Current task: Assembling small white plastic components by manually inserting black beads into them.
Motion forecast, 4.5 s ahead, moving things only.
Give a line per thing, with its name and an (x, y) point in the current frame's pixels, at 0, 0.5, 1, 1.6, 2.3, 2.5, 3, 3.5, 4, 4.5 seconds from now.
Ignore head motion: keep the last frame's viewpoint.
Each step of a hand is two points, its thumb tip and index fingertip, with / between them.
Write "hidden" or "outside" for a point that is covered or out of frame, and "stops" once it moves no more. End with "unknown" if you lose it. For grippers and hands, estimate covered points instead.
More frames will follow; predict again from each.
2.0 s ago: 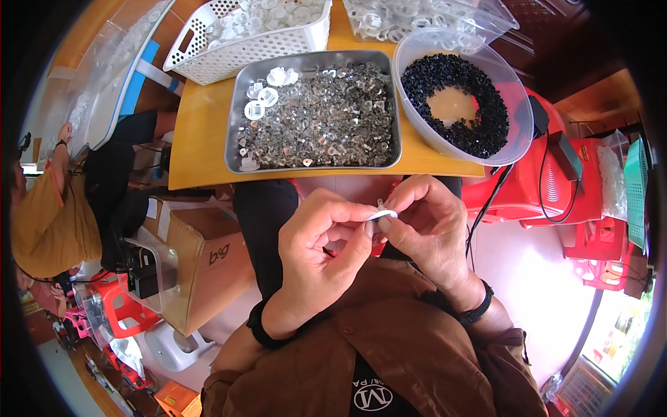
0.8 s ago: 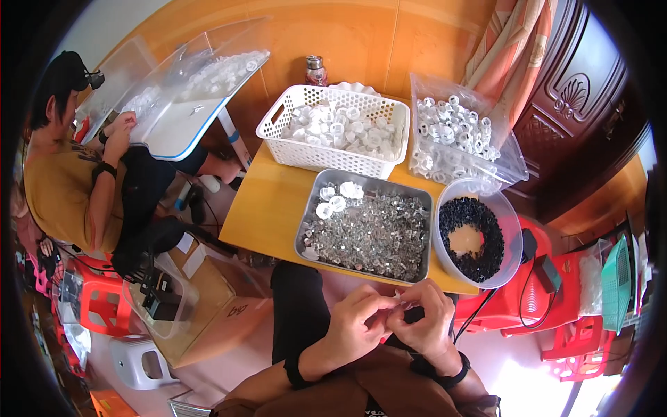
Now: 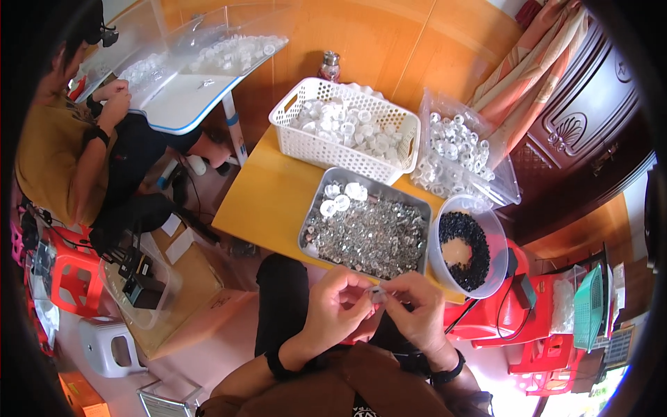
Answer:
white plastic disc: (342, 202) (342, 202) (342, 202) (342, 202) (342, 202) (342, 202) (344, 204) (384, 251) (376, 302) (349, 288)
left hand: (372, 293)/(368, 286) (373, 298)/(369, 291) (370, 297)/(371, 292) (373, 300)/(368, 292) (358, 295)/(353, 282) (357, 295)/(351, 284) (350, 302)/(346, 295) (359, 297)/(353, 275) (369, 310)/(374, 290) (339, 290)/(349, 276)
right hand: (384, 294)/(385, 287) (384, 298)/(383, 287) (385, 299)/(385, 290) (382, 295)/(388, 285) (475, 204)/(475, 194) (470, 180)/(476, 161) (352, 201)/(347, 195) (393, 251)/(394, 251) (387, 303)/(382, 307) (381, 249)/(379, 247)

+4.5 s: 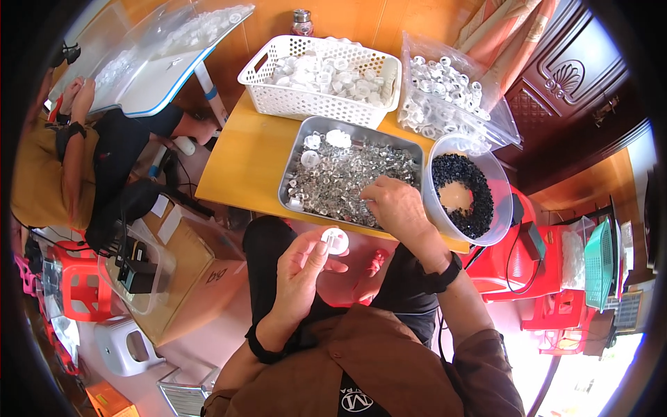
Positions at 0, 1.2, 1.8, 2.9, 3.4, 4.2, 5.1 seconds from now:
white plastic disc: (335, 241) (357, 245) (384, 257) (386, 273) (386, 274) (386, 272) (375, 263)
small metal clip: hidden (377, 244) (375, 260) (379, 274) (382, 274) (380, 273) (366, 264)
left hand: (323, 245)/(335, 229) (338, 240)/(351, 227) (369, 262)/(379, 241) (372, 277)/(384, 254) (371, 275)/(382, 257) (376, 278)/(382, 258) (363, 263)/(367, 246)
right hand: (372, 199)/(369, 197) (386, 248)/(387, 240) (386, 264)/(389, 256) (387, 276)/(393, 265) (393, 275)/(395, 268) (387, 274)/(393, 266) (380, 280)/(380, 261)

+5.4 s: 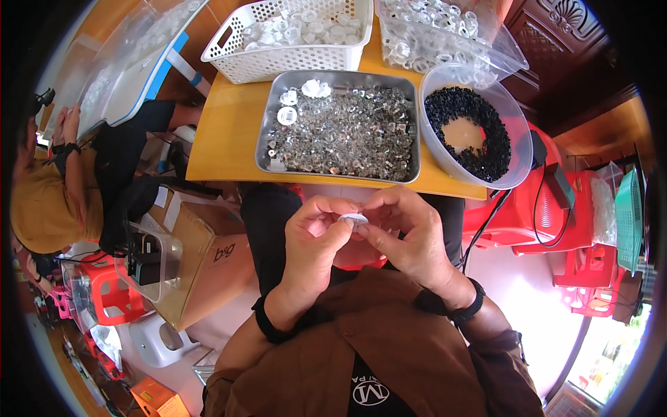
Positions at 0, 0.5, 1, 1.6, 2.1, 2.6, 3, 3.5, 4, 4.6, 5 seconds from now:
white plastic disc: (353, 219) (364, 208) (360, 220) (344, 225) (357, 219) (396, 231) (392, 224) (378, 224) stops
small metal clip: (358, 217) (364, 211) (361, 221) (344, 226) (357, 219) hidden hidden hidden hidden hidden hidden
small black bead: hidden hidden hidden hidden hidden (421, 222) (401, 230) (387, 226) stops
left hand: (349, 221)/(351, 211) (351, 217)/(359, 190) (356, 219)/(359, 204) (344, 221)/(345, 211) (352, 224)/(353, 201) (390, 237)/(397, 228) (392, 234)/(394, 226) (381, 232)/(382, 222) stops
right hand: (363, 226)/(370, 217) (373, 210)/(377, 192) (390, 229)/(395, 199) (480, 149)/(478, 146) (479, 143)/(478, 140) (422, 226)/(430, 220) (408, 232)/(415, 231) (408, 227)/(409, 213) (396, 235)/(398, 226) stops

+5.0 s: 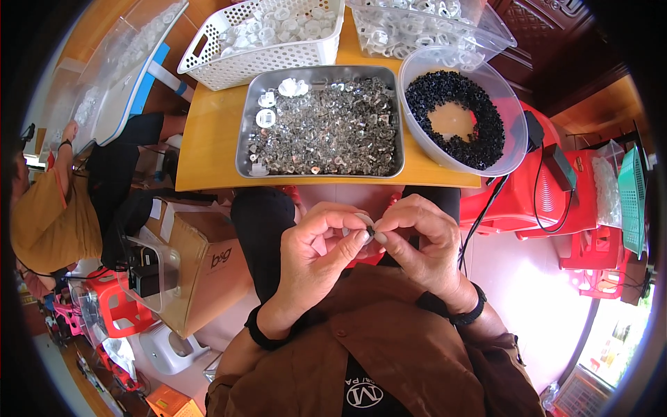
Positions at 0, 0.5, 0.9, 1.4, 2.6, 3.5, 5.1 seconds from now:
left hand: (364, 236)/(365, 225) (361, 232)/(360, 222) (362, 233)/(362, 223) (363, 233)/(362, 223) (365, 248)/(361, 213) (369, 244)/(362, 218) (352, 222)/(354, 209)
right hand: (380, 233)/(381, 226) (375, 234)/(377, 227) (379, 234)/(382, 227) (378, 233)/(381, 224) (384, 226)/(383, 217) (377, 227)/(380, 221) (370, 219)/(372, 210)

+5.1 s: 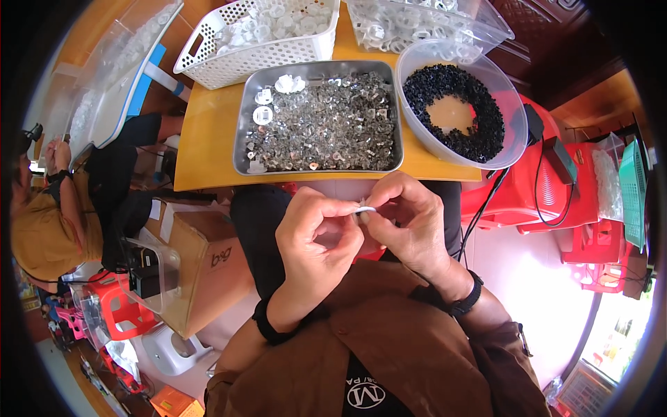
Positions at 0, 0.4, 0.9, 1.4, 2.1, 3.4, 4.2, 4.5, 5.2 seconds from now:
white plastic disc: (363, 210) (361, 214) (350, 212) (363, 217) (373, 216) (356, 225) (329, 227) (328, 219) hidden
left hand: (350, 217)/(352, 204) (351, 222)/(347, 211) (344, 222)/(339, 204) (355, 233)/(362, 224) (363, 229)/(364, 216) (342, 227)/(342, 215) (325, 227)/(323, 218) (324, 215)/(322, 210) (281, 209)/(274, 196)
right hand: (369, 213)/(370, 204) (366, 219)/(373, 207) (362, 220)/(365, 201) (372, 226)/(375, 211) (378, 223)/(382, 210) (364, 234)/(364, 227) (339, 229)/(337, 216) (337, 216)/(334, 206) (361, 58)/(348, 38)

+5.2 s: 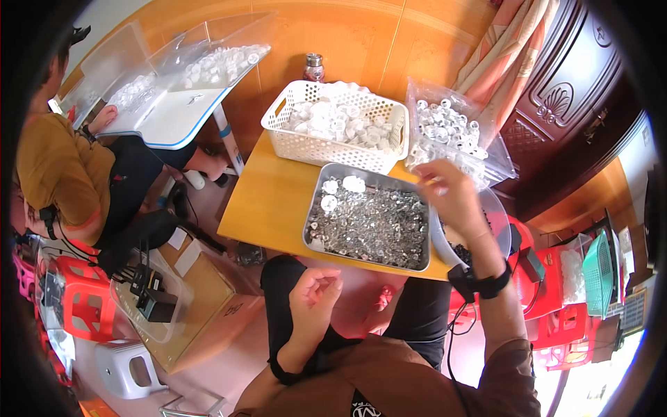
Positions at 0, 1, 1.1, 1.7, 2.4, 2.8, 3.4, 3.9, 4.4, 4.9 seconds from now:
white plastic disc: (329, 203) (372, 271) (374, 288) (371, 290) (365, 288) (370, 287) (368, 284) (387, 273) (389, 276) (394, 279)
small metal clip: hidden hidden hidden hidden hidden hidden (388, 234) (392, 263) (402, 254) (398, 267)
left hand: (339, 284)/(335, 272) (364, 285)/(358, 260) (372, 293)/(371, 273) (362, 289)/(361, 277) (357, 287)/(356, 277) (361, 286)/(359, 275) (360, 283)/(359, 271) (390, 265)/(383, 259) (386, 264)/(384, 261) (388, 274)/(387, 263)
right hand: (423, 187)/(420, 169) (380, 270)/(376, 261) (381, 287)/(377, 278) (395, 232)/(394, 230) (392, 229)/(390, 229) (392, 236)/(386, 231) (391, 238)/(392, 233) (398, 262)/(402, 259) (408, 260)/(409, 250) (405, 267)/(406, 260)

